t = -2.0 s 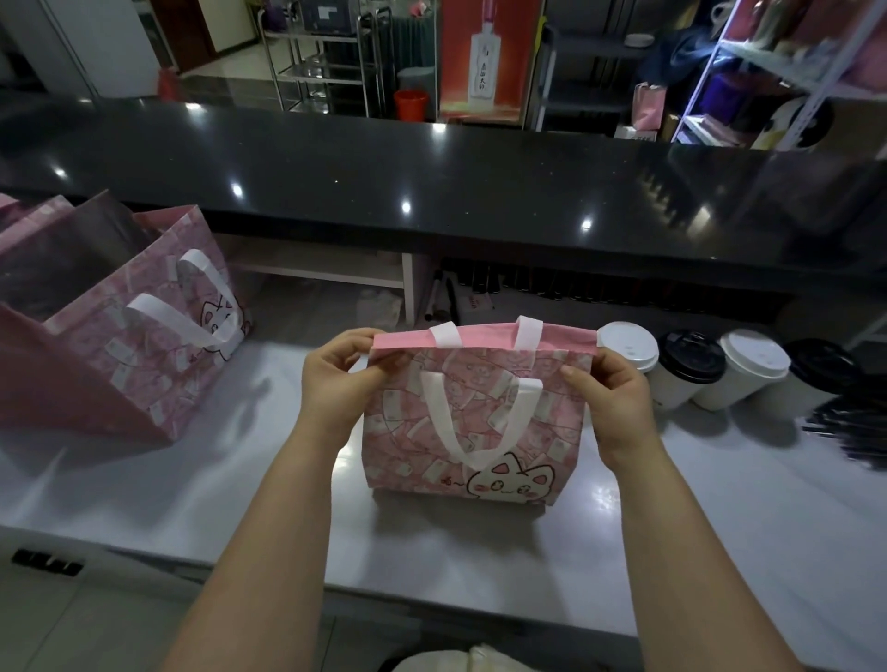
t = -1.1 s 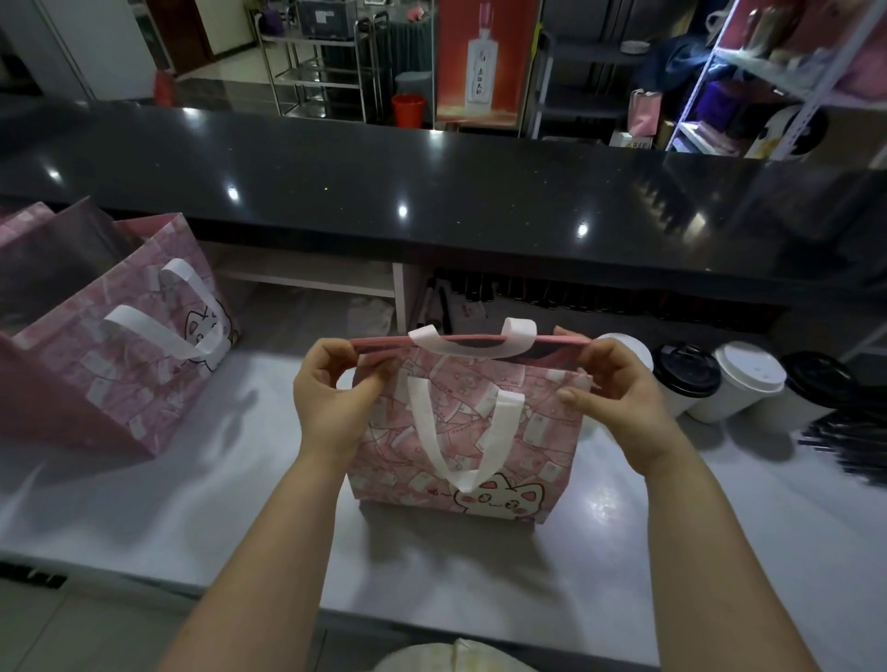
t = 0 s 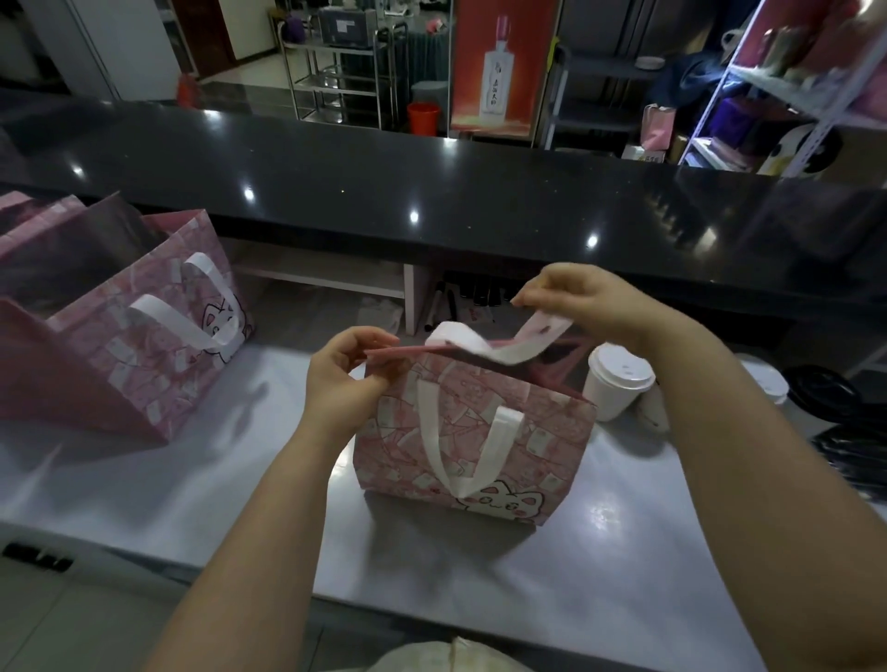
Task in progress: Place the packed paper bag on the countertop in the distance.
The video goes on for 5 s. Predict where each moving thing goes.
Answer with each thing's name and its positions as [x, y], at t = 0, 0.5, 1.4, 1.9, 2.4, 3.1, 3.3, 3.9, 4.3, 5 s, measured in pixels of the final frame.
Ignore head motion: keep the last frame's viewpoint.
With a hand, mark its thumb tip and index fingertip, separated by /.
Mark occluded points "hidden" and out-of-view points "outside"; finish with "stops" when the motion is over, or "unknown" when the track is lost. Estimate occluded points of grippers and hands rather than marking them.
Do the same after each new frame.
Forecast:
pink cat-print bag: [474, 427] [473, 431] [465, 426] [470, 431] [467, 430] [476, 433] [473, 435] [466, 437] [455, 419] [435, 415]
left hand: [403, 360]/[396, 341] [400, 357]/[397, 343] [387, 369]/[385, 362] [409, 369]/[397, 345] [385, 365]/[394, 363] [455, 366]/[466, 370] [453, 361]/[453, 361] [405, 366]/[411, 357] [359, 353]/[380, 348] [344, 351]/[343, 327]
right hand: [516, 295]/[526, 315] [612, 360]/[605, 352] [562, 385]/[587, 362] [548, 381]/[553, 352] [561, 375]/[541, 370] [504, 367]/[492, 373] [501, 366]/[494, 366] [531, 380]/[528, 356] [565, 368]/[545, 361] [539, 370]/[537, 346]

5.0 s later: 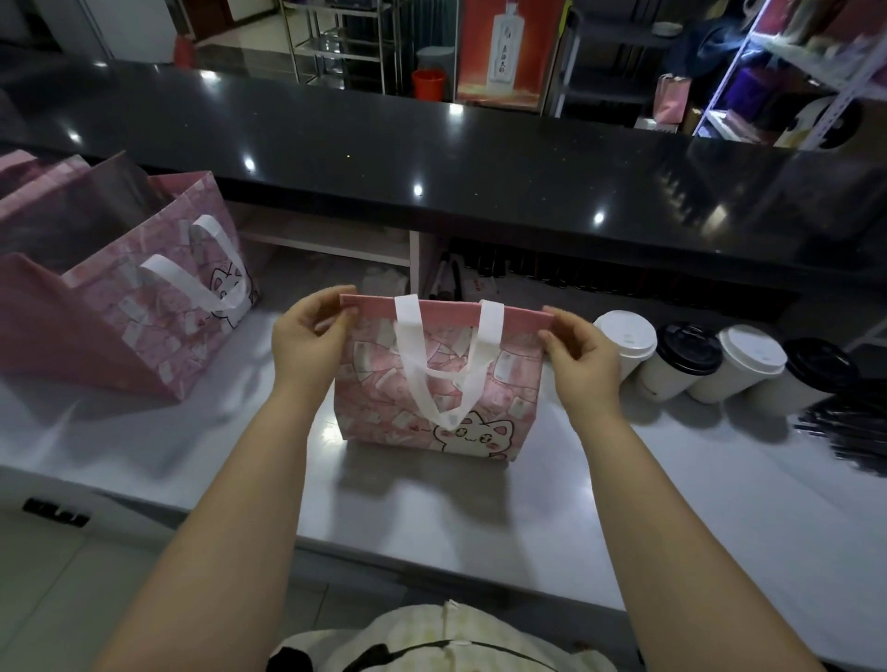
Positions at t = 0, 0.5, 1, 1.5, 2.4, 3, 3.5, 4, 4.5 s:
pink cat-print bag: [441, 377] [438, 377] [441, 373] [436, 374] outside hidden outside outside outside
left hand: [352, 313]/[351, 289] [353, 399]/[348, 379] [360, 393]/[355, 369] [348, 426]/[348, 405] outside unknown
right hand: [543, 335]/[542, 311] [509, 418]/[514, 402] [499, 405]/[504, 378] [508, 424]/[509, 409] [195, 475]/[176, 465] outside outside outside outside

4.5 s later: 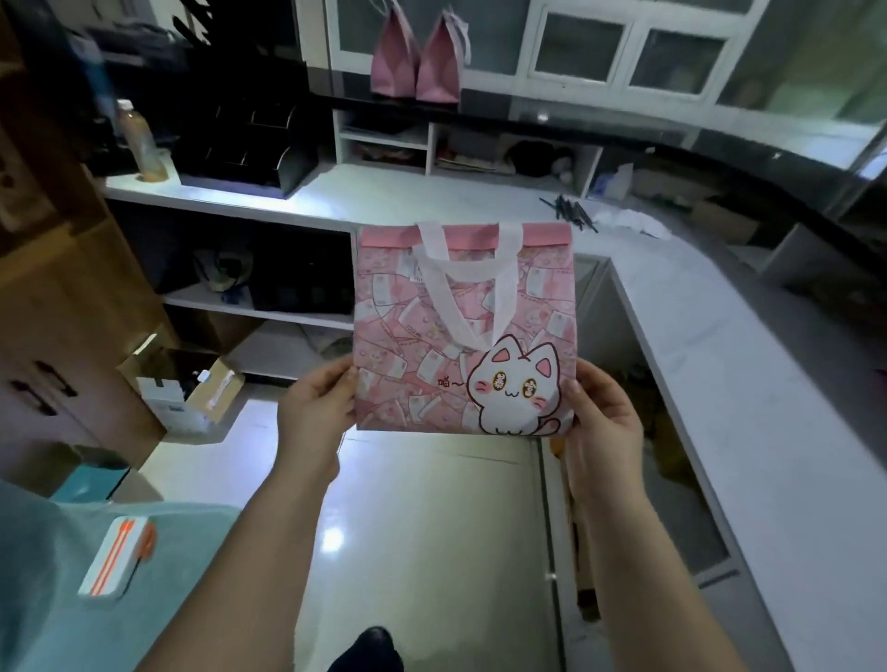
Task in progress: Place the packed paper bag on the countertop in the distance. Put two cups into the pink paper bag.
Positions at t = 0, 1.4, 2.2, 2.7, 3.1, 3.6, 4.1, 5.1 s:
pink cat-print bag: [464, 330] [531, 102] [502, 43] [502, 50] [500, 52] [498, 58] [492, 57] [496, 16]
left hand: [358, 369]/[363, 355] [479, 136]/[481, 130] [486, 80]/[487, 73] [487, 68]/[473, 54] [495, 73]/[483, 62] [484, 90]/[478, 89] [470, 91]/[468, 87] [586, 1]/outside
right hand: [567, 384]/[564, 367] [572, 142]/[571, 136] [512, 84]/[521, 79] [501, 65]/[518, 64] [502, 66]/[511, 59] [505, 85]/[505, 82] [505, 94]/[503, 87] [600, 13]/outside

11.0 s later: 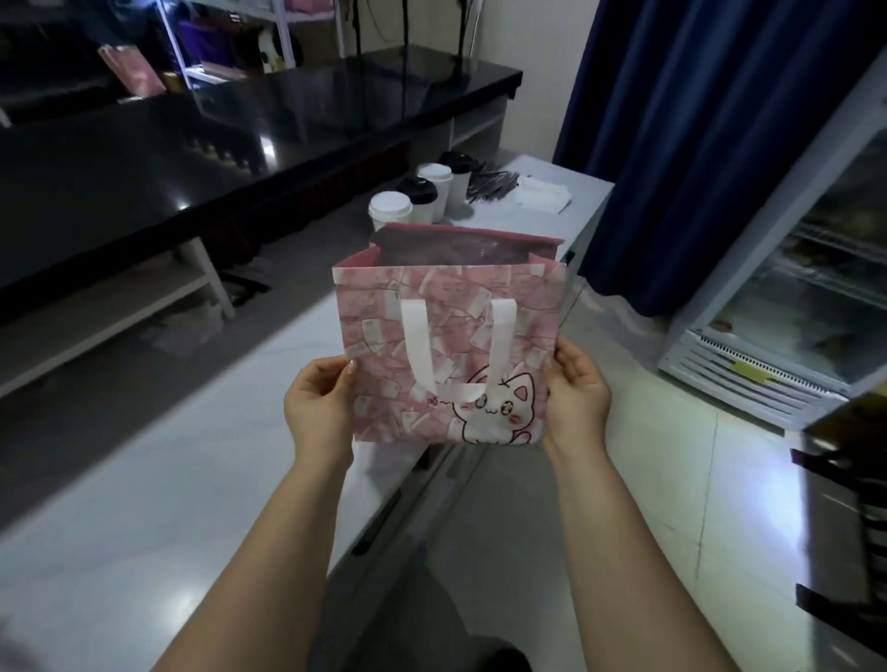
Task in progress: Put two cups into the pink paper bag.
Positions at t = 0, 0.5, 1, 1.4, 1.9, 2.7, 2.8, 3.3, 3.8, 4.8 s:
pink cat-print bag: [450, 339] [445, 252] [406, 229] [428, 238] [431, 231] stops
paper cup with black lid: [417, 200] [417, 200] [417, 200] [417, 200] [417, 200] [417, 200] [417, 200] [384, 239] [400, 203] [383, 145]
left hand: [353, 363]/[352, 364] [379, 311]/[385, 308] [358, 291]/[366, 283] [401, 313]/[401, 302] [470, 321]/[463, 307] [495, 203]/[481, 189] [477, 186]/[465, 172] [438, 185]/[418, 170] [452, 156]/[433, 139] [405, 184]/[391, 167]
right hand: [540, 353]/[551, 336] [521, 248]/[521, 233] [465, 218]/[463, 209] [472, 232]/[473, 220] [492, 243]/[494, 235] [515, 190]/[505, 177] [500, 177]/[487, 164] [437, 206]/[404, 180] [450, 173]/[422, 142] [455, 114]/[416, 47]

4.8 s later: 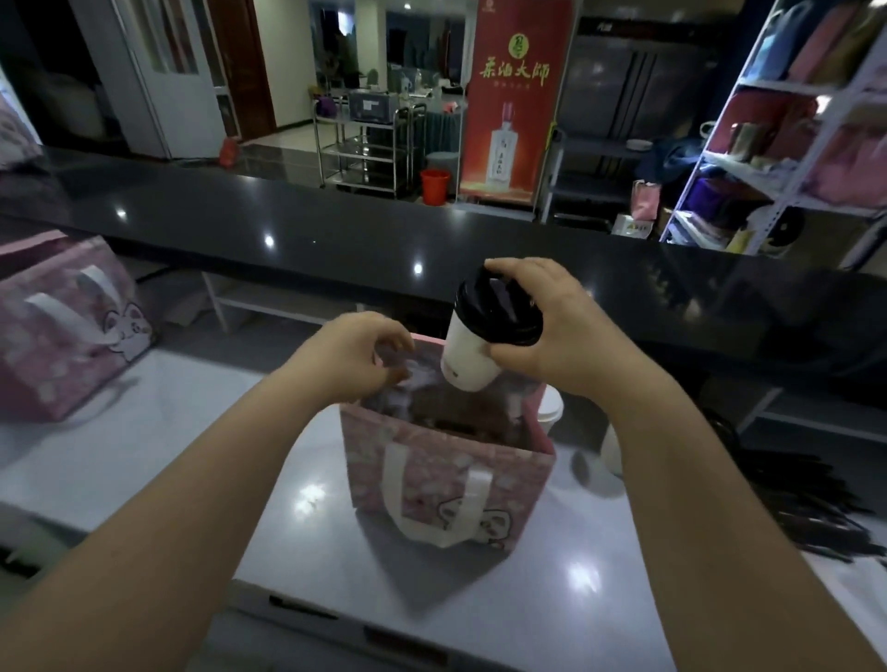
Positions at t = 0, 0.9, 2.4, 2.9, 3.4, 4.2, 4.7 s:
paper cup with black lid: [485, 333] [403, 417] [414, 438] stops
paper cup with white lid: [549, 409] [549, 409] [549, 409] [549, 409] [525, 386] [578, 308] [466, 315]
left hand: [406, 372]/[413, 349] [380, 475]/[415, 351] [400, 334]/[415, 305] [469, 343]/[491, 328] [480, 344]/[502, 329] [473, 332]/[497, 311] [440, 381]/[452, 366]
right hand: [486, 350]/[488, 262] [415, 437]/[409, 364] [441, 362]/[434, 343] [564, 379]/[544, 354] [527, 418]/[514, 374] [586, 342]/[583, 269] [488, 341]/[479, 257]

